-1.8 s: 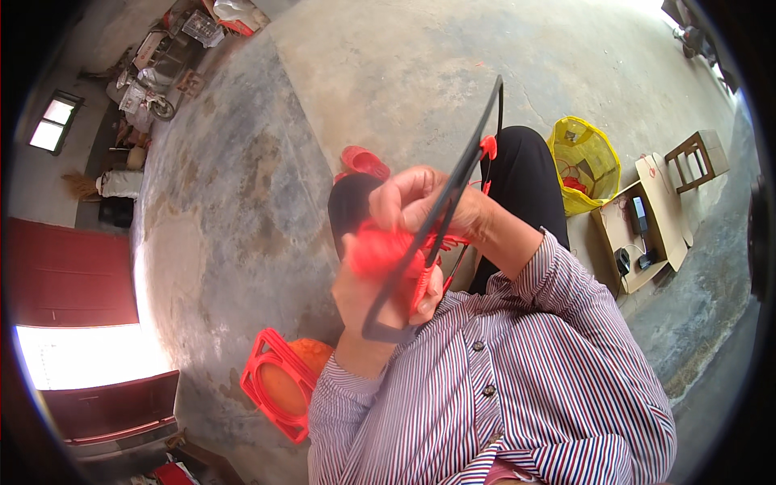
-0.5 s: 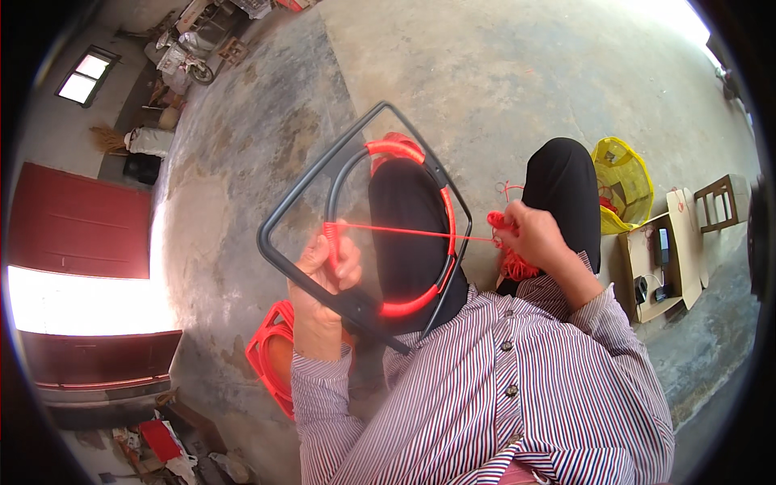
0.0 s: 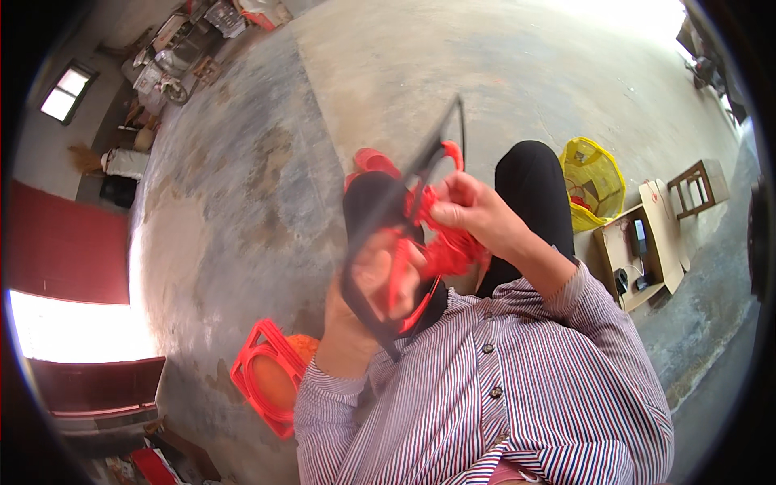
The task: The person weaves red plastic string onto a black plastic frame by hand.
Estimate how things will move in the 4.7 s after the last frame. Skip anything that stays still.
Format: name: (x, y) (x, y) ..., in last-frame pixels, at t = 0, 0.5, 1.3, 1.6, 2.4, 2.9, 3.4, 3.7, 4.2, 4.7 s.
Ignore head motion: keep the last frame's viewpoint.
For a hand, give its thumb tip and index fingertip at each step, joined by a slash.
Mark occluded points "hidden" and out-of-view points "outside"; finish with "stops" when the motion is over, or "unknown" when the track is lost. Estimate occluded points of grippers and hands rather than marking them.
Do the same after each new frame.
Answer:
black plastic frame with inner ring: (406, 236) (396, 219) (378, 228) (389, 225) (465, 229) (392, 220) (384, 225) (381, 223) (479, 235) (404, 219)
bundle of red plastic string: (446, 242) (378, 240) (546, 179) (564, 151) (403, 227) (368, 237) (528, 188) (457, 244) (432, 267) (430, 189)
left hand: (372, 248)/(401, 230) (372, 241)/(387, 217) (335, 248)/(342, 225) (353, 252)/(360, 220) (394, 253)/(446, 252) (386, 254)/(383, 230) (355, 253)/(357, 221) (341, 242)/(372, 228) (393, 245)/(437, 229) (383, 243)/(381, 209)
right hand: (436, 215)/(435, 199) (445, 254)/(424, 210) (577, 143)/(556, 130) (574, 118)/(552, 113) (409, 205)/(404, 206) (435, 266)/(414, 221) (542, 157)/(518, 148) (454, 241)/(462, 226) (420, 231)/(397, 220) (492, 169)/(467, 143)

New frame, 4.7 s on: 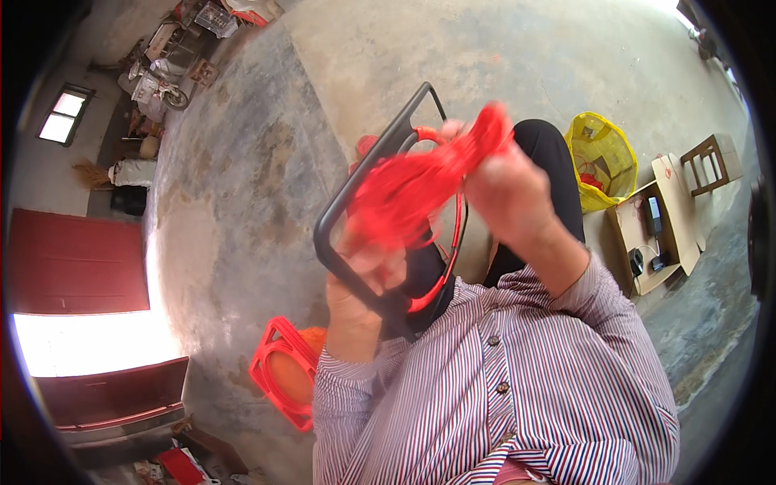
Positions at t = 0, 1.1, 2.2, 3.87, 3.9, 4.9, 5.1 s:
black plastic frame with inner ring: (395, 216) (385, 223) (379, 223) (383, 217) (383, 218) (389, 215) (399, 212)
bundle of red plastic string: (418, 184) (483, 224) (477, 249) (494, 195) (488, 214) (367, 228) (386, 218)
left hand: (374, 244)/(372, 207) (337, 224)/(365, 246) (335, 224)/(364, 237) (361, 252)/(362, 217) (358, 250)/(362, 218) (380, 245)/(372, 217) (395, 244)/(386, 212)
right hand: (485, 158)/(457, 130) (478, 179)/(463, 191) (461, 210)/(444, 216) (530, 170)/(500, 145) (510, 182)/(486, 160) (446, 271)/(415, 230) (445, 231)/(431, 185)

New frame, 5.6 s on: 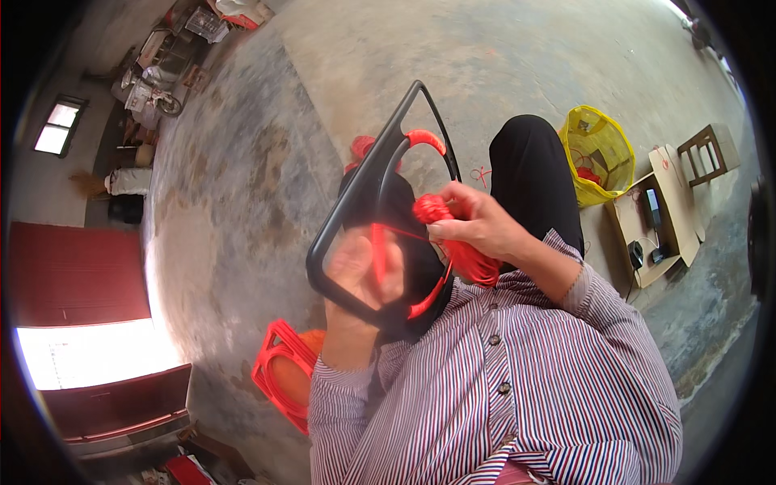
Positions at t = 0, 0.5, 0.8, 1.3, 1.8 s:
black plastic frame with inner ring: (390, 218) (473, 228) (377, 218) (374, 222) (369, 225)
bundle of red plastic string: (461, 246) (433, 282) (359, 228) (506, 177) (471, 241)
left hand: (362, 244)/(377, 222) (360, 238)/(434, 215) (360, 246)/(367, 225) (346, 252)/(344, 216) (327, 247)/(359, 222)
right hand: (433, 225)/(432, 209) (413, 267)/(390, 270) (439, 264)/(407, 229) (520, 131)/(490, 124) (454, 242)/(461, 219)

